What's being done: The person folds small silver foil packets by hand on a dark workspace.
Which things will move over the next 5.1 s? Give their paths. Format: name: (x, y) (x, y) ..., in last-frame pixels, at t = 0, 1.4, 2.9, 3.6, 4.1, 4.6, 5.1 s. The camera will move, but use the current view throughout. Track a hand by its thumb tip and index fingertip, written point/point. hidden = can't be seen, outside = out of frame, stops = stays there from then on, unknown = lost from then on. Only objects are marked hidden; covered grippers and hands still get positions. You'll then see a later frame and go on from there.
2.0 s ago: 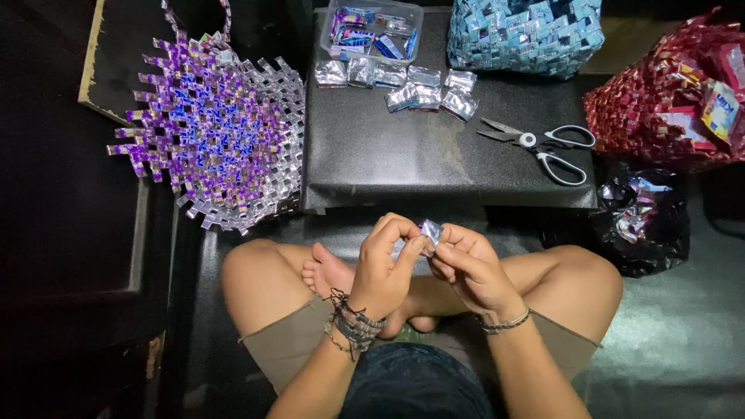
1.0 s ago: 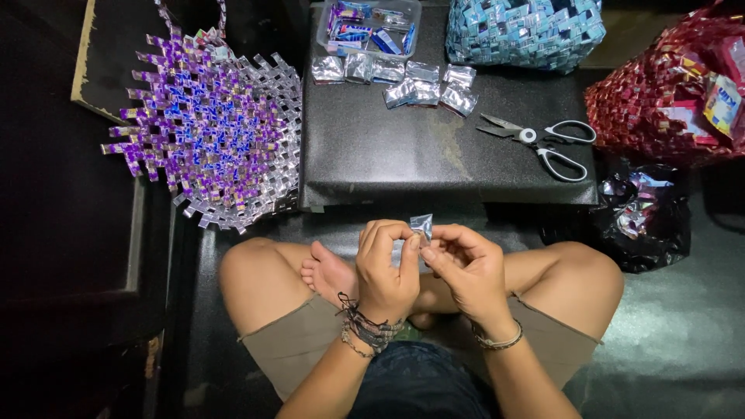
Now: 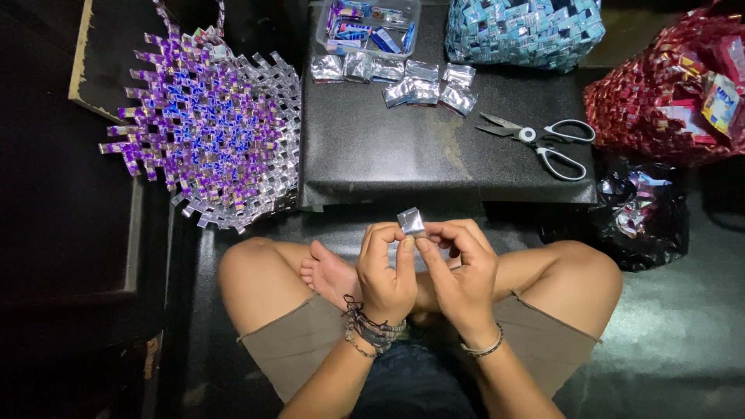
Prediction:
small silver and purple foil wrapper: (411, 222) (419, 231) (430, 242) (433, 243) (440, 255) (449, 249) (439, 245)
left hand: (407, 236)/(409, 241) (419, 239)/(422, 245) (429, 257)/(435, 255) (433, 254)/(426, 262) (420, 237)/(429, 195) (441, 245)/(445, 248) (429, 247)/(429, 252)
right hand: (416, 237)/(421, 229) (425, 242)/(433, 238) (437, 262)/(442, 254) (434, 259)/(446, 263) (445, 262)/(453, 265) (458, 262)/(456, 262) (447, 257)/(461, 261)

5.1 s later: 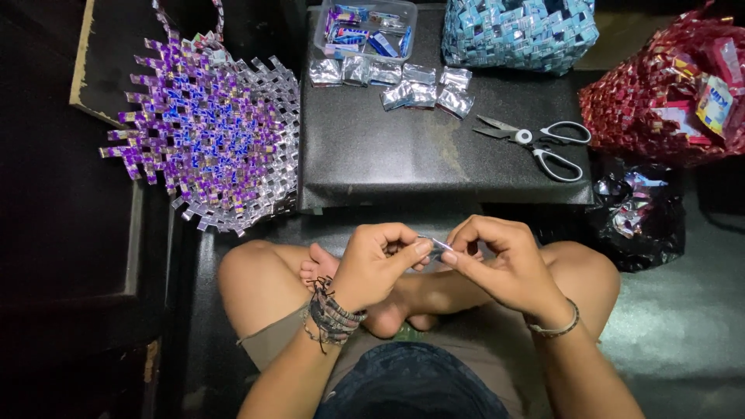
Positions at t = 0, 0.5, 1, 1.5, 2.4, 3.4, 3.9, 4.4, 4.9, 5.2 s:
small silver and purple foil wrapper: (438, 246) (436, 241) (436, 237) (441, 239) (433, 236) (427, 230) (431, 219) (433, 223) (443, 233) (436, 229)
left hand: (427, 247)/(428, 252) (425, 241)/(426, 240) (425, 238)/(428, 235) (421, 237)/(427, 236) (420, 230)/(423, 233) (414, 231)/(415, 225) (430, 228)/(423, 224) (423, 223)/(424, 217) (423, 232)/(431, 227) (419, 232)/(428, 210)
right hand: (446, 257)/(460, 261) (442, 246)/(452, 220) (442, 246)/(438, 237) (469, 226)/(447, 246) (449, 229)/(446, 249) (441, 229)/(435, 225) (441, 235)/(443, 229) (445, 222)/(443, 217) (467, 229)/(459, 220) (461, 231)/(455, 223)

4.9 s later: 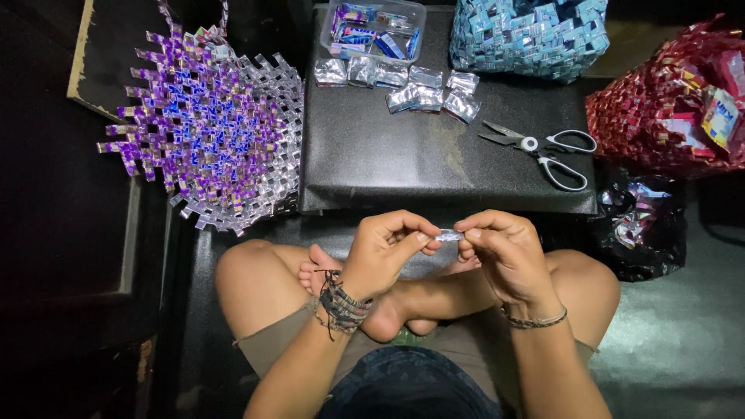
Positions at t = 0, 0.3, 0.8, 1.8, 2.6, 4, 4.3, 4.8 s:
small silver and purple foil wrapper: (447, 235) (440, 232) (444, 232) (446, 237) (457, 235) (441, 225) (446, 218) (445, 212)
left hand: (428, 234)/(435, 229) (424, 234)/(433, 212) (438, 239)/(437, 228) (424, 236)/(439, 244) (443, 227)/(450, 238) (426, 228)/(432, 230) (446, 229)/(444, 220) (436, 220)/(437, 212)
right hand: (470, 232)/(462, 223) (465, 234)/(459, 226) (449, 238)/(447, 226) (473, 238)/(462, 239) (481, 236)/(466, 243) (455, 209)/(442, 221) (458, 202)/(450, 217) (445, 203)/(440, 204)

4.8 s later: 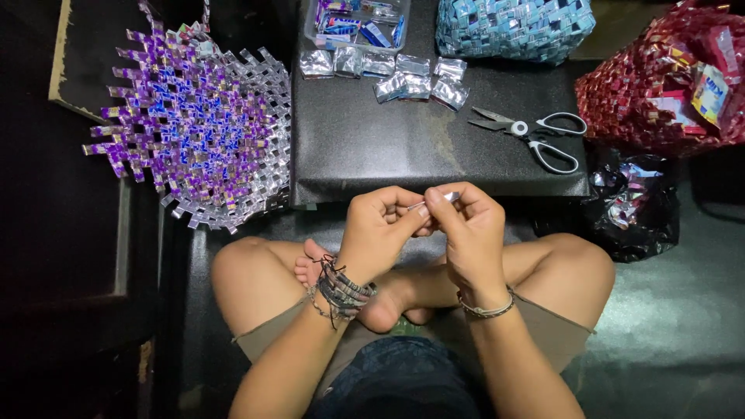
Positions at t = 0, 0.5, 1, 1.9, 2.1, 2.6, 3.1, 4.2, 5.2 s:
small silver and purple foil wrapper: (433, 201) (426, 206) (425, 208) (426, 203) (421, 213) (429, 216) (428, 206) (430, 208) (438, 212)
left hand: (424, 210)/(426, 202) (418, 208)/(422, 201) (407, 194)/(421, 206) (415, 215)/(423, 221) (418, 216)/(423, 229) (419, 228)/(423, 247) (419, 212)/(423, 229) (417, 215)/(423, 238) (428, 210)/(427, 230)
right hand: (433, 193)/(429, 194) (441, 194)/(433, 188) (445, 193)/(439, 187) (421, 199)/(422, 201) (431, 193)/(423, 211) (442, 192)/(422, 213) (434, 189)/(423, 211) (437, 195)/(424, 202) (451, 193)/(430, 203)

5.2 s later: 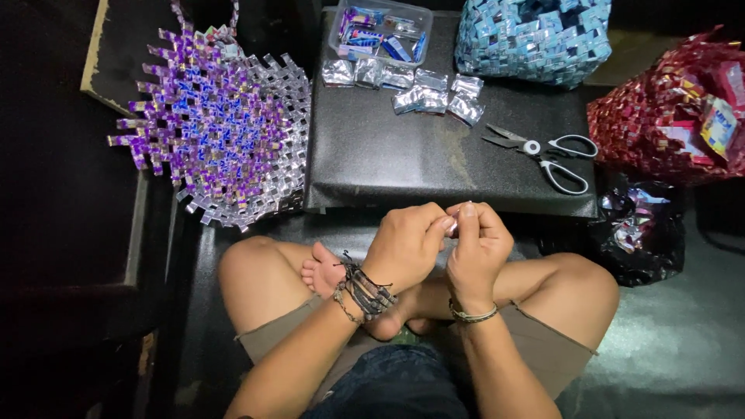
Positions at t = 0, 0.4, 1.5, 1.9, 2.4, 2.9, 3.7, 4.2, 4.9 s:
small silver and purple foil wrapper: (453, 222) (445, 221) (418, 167) (421, 168) (425, 176) (427, 173) (418, 171) (423, 162) (416, 127)
left hand: (444, 219)/(442, 239) (431, 223)/(423, 241) (410, 164)/(410, 152) (409, 163)/(410, 154) (417, 173)/(418, 162) (416, 176)/(418, 155) (405, 168)/(407, 161) (407, 157)/(411, 150) (400, 131)/(405, 119)
right hand: (466, 205)/(445, 213) (466, 202)/(448, 208) (432, 172)/(428, 166) (431, 175)/(432, 171) (435, 178)/(437, 180) (438, 168)/(432, 172) (414, 188)/(420, 171) (426, 184)/(432, 176) (427, 135)/(433, 121)

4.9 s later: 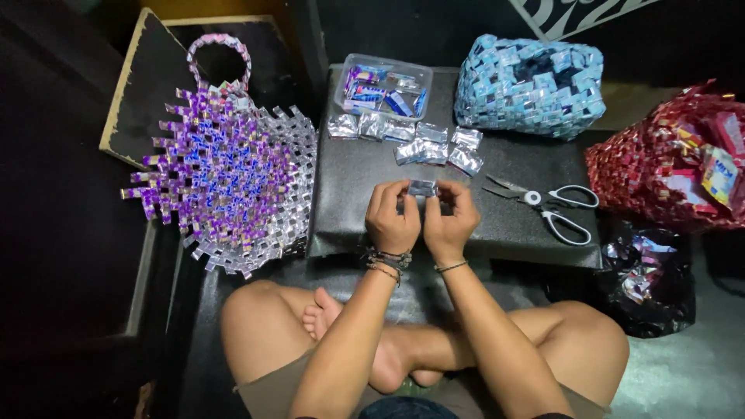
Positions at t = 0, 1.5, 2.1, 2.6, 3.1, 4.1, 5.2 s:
small silver and purple foil wrapper: (421, 189) (435, 263) (435, 238) (438, 230) (437, 231) (437, 235) (434, 237)
left hand: (406, 193)/(411, 182) (426, 267)/(416, 271) (429, 239)/(424, 246) (430, 229)/(434, 229) (429, 223)/(420, 233) (432, 231)/(420, 235) (429, 241)/(429, 240)
right hand: (432, 194)/(437, 183) (447, 268)/(462, 280) (450, 246)/(460, 246) (449, 242)/(449, 230) (451, 236)/(455, 238) (449, 241)/(456, 243) (447, 240)/(442, 239)

